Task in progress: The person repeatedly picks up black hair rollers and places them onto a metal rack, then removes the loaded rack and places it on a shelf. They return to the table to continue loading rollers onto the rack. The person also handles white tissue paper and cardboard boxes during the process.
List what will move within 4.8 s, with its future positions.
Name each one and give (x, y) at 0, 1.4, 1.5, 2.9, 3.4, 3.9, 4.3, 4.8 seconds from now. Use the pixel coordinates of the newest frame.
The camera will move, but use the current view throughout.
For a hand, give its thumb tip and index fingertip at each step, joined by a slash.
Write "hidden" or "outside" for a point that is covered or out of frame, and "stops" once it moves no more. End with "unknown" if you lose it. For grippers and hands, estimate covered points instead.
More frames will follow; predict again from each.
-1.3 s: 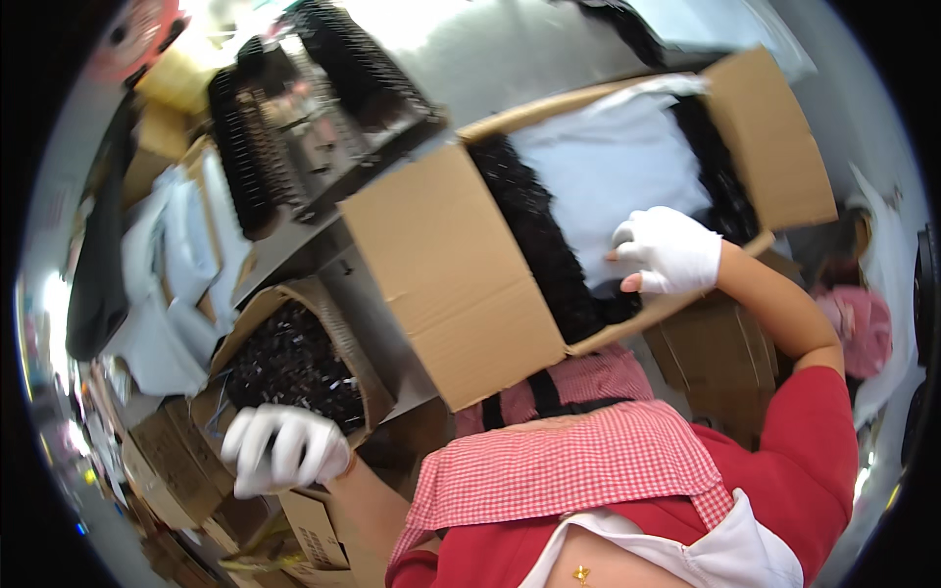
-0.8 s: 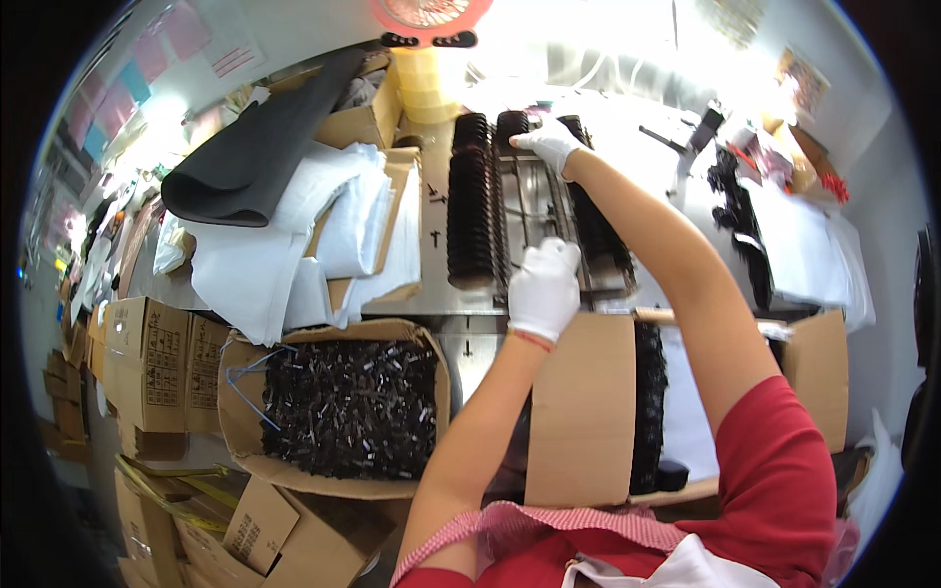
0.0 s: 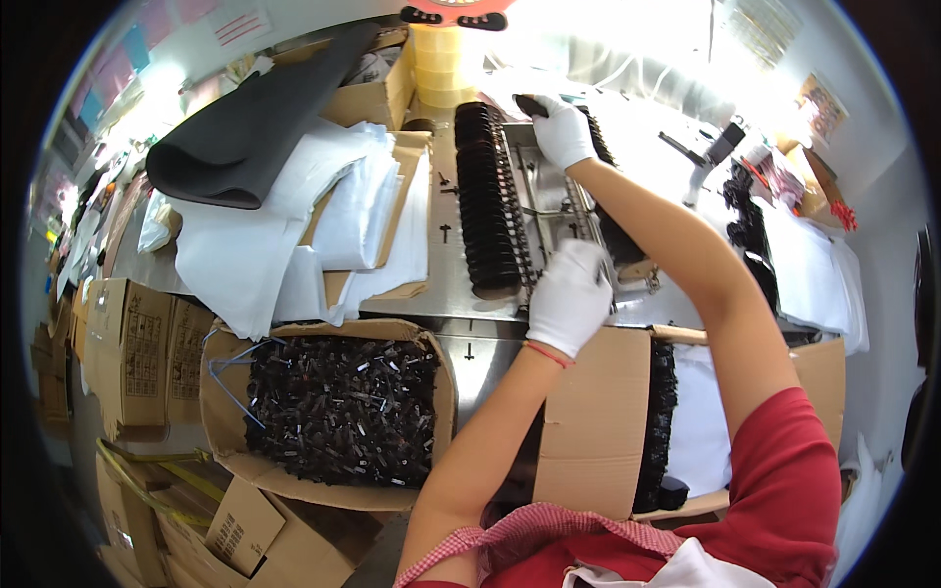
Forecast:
metal slotted rack: (556, 218) (666, 266) (666, 266) (553, 217) (554, 207) stops
stack of black oval pieces: (532, 106) (768, 445) (767, 442) hidden hidden hidden hidden hidden
stack of black oval pieces: (484, 198) (484, 198) (484, 198) (491, 177) (585, 284) (581, 279) (563, 271) (591, 280)
left hand: (593, 267)/(597, 252) (727, 447)/(730, 433) (728, 446)/(728, 436) (475, 262)/(462, 243) (505, 269)/(474, 219) (476, 224)/(470, 203) (528, 259)/(527, 246) (484, 182)/(466, 166)
right hand: (537, 121)/(528, 103) (744, 449)/(751, 432) (744, 444)/(753, 424) (559, 297)/(560, 292) (551, 299)/(559, 259) (554, 292)/(554, 261) (539, 298)/(553, 235) (569, 303)/(556, 264)

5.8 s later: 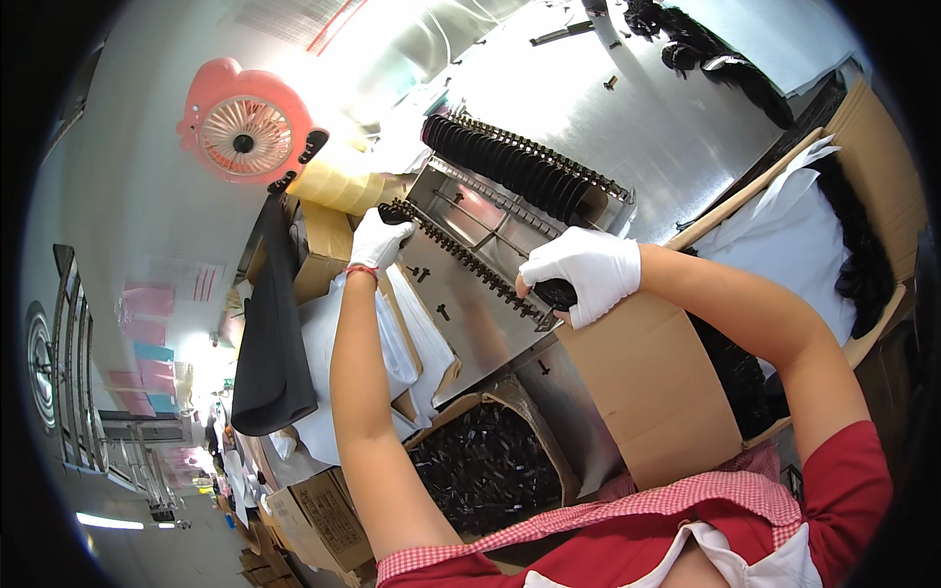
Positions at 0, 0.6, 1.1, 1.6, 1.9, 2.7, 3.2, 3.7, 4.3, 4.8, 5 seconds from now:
stack of black oval pieces: (554, 293) (513, 295) (765, 334) (774, 383) stops
stack of black oval pieces: (507, 169) (507, 169) (507, 169) (507, 169) (507, 169) (497, 160) (564, 313) (546, 372) (560, 247) (523, 211) (534, 209)
left hand: (409, 229)/(399, 226) (491, 284)/(476, 260) (786, 355)/(777, 331) (796, 346)/(781, 348) (792, 337)/(784, 316) (542, 200)/(525, 194) (578, 314)/(572, 296) (547, 363)/(540, 349) (528, 173)/(483, 163) (509, 197)/(501, 187) (501, 210)/(501, 199)
right hand: (561, 313)/(529, 297) (533, 334)/(522, 266) (803, 298)/(790, 256) (797, 276)/(783, 259) (733, 219)/(716, 212) (576, 317)/(546, 293) (547, 269)/(550, 257) (563, 391)/(519, 356) (568, 265)/(545, 245) (531, 248)/(512, 185) (524, 245)/(511, 194)

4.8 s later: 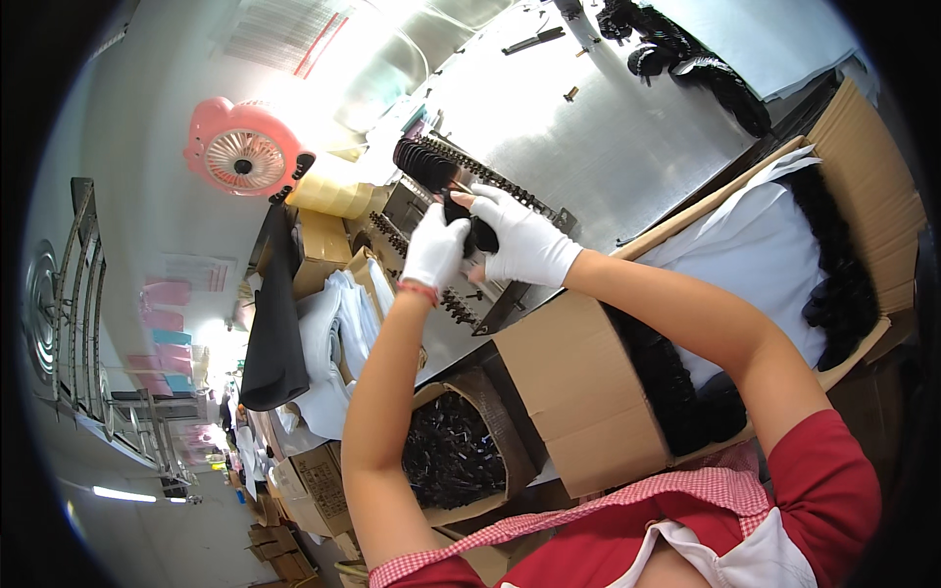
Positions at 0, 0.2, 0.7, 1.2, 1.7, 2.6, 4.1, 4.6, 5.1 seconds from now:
metal slotted rack: (463, 243) (463, 243) (463, 243) (463, 243) (463, 243) (463, 243) (393, 257) (369, 333) (376, 411)
stack of black oval pieces: (473, 228) (480, 227) (482, 251) (480, 230) (487, 257) (674, 337) hidden hidden hidden
left hand: (459, 216)/(458, 204) (452, 228)/(456, 216) (456, 169)/(436, 169) (448, 219)/(452, 218) (427, 151)/(410, 126) (690, 347)/(687, 308) (428, 277)/(329, 336) (409, 331)/(360, 388) (380, 440)/(320, 427)
right hand: (472, 265)/(455, 209) (468, 260)/(457, 215) (492, 262)/(472, 247) (475, 256)/(464, 216) (506, 278)/(482, 260) (718, 326)/(710, 269) (329, 319)/(338, 277) (307, 332)/(302, 308) (490, 186)/(494, 191)

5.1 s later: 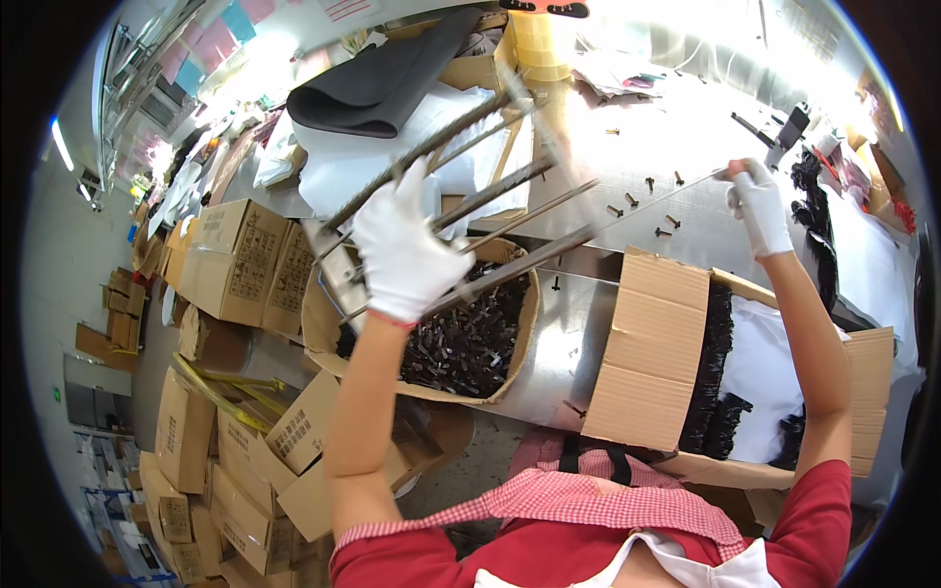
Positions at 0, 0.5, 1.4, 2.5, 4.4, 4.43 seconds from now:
metal slotted rack: (448, 213) (434, 302) (612, 331) outside hidden hidden
thin metal rod: (662, 198) (597, 287) (880, 383) hidden hidden hidden
left hand: (450, 238)/(418, 164) (410, 326)/(416, 264) (613, 346)/(662, 260) (755, 390)/(751, 389) (773, 388)/(792, 373) (776, 397)/(796, 381)
right hand: (734, 169)/(724, 172) (555, 201)/(549, 207) (902, 390)/(894, 389) outside outside outside

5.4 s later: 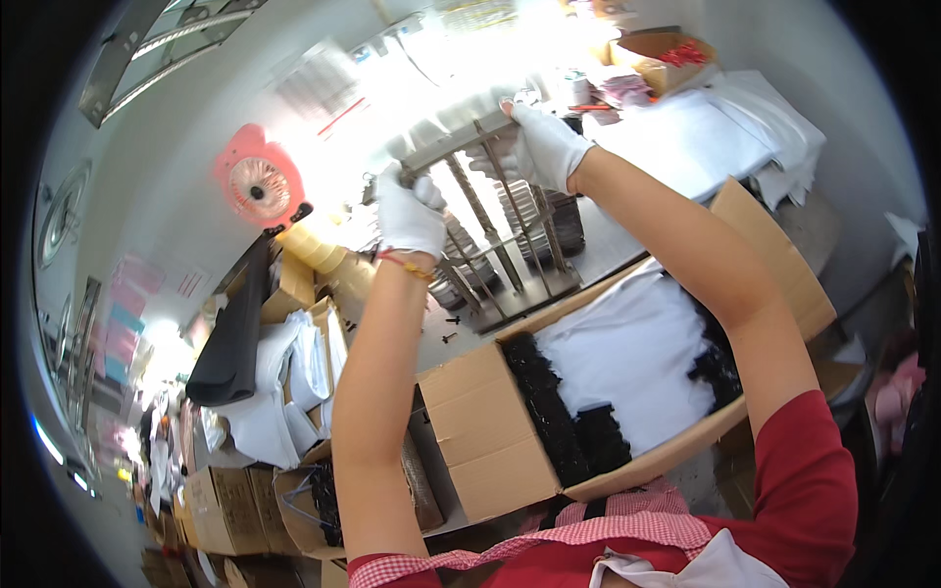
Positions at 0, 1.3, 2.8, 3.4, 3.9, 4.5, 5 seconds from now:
metal slotted rack: (493, 228) (474, 242) (466, 251) stops
stack of black oval pieces: (559, 220) (540, 236) (521, 220) (536, 182) (506, 197) (521, 181) (491, 168)
stack of black oval pieces: (463, 250) (445, 284) stops
left hand: (392, 154)/(408, 166) (522, 313)/(515, 285) (536, 299)/(536, 284) (531, 285)/(525, 283) (532, 303)/(529, 287) (520, 281)/(516, 282) (533, 305)/(532, 291)
right hand: (501, 97)/(475, 122) (546, 256)/(527, 227) (524, 220)/(502, 203) (518, 200)/(526, 170) (507, 201)/(484, 189) (503, 196)/(506, 184) (490, 177)/(475, 161)

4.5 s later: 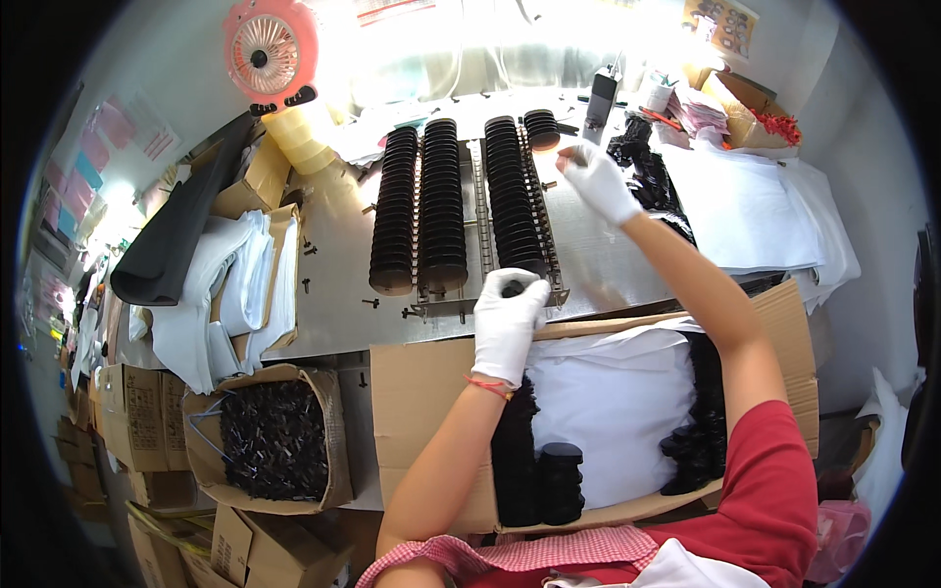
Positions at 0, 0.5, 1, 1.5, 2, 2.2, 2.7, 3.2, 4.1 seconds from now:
metal slotted rack: (473, 213) (474, 214) (469, 215) (467, 216) (468, 232) (468, 232) (468, 232) (468, 232) (456, 223)
stack of black oval pieces: (576, 162) (543, 130) (533, 138) (545, 99) (628, 343) (665, 397) (670, 438) (698, 415) hidden
stack of black oval pieces: (443, 253) (443, 253) (443, 253) (443, 253) (443, 253) (443, 253) (443, 253) (443, 253) (423, 262)
left hand: (538, 282)/(531, 280) (537, 311)/(539, 292) (532, 310)/(545, 289) (540, 299)/(542, 280) (615, 306)/(638, 310) (639, 388)/(650, 394) (654, 421)/(673, 424) (512, 364)/(503, 348) (439, 301)/(435, 288)
right hand: (550, 169)/(557, 158) (539, 140)/(527, 115) (529, 148)/(528, 126) (542, 108)/(536, 88) (615, 364)/(617, 311) (664, 407)/(658, 375) (659, 430)/(662, 421) (664, 419)/(664, 405) (444, 258)/(424, 229)

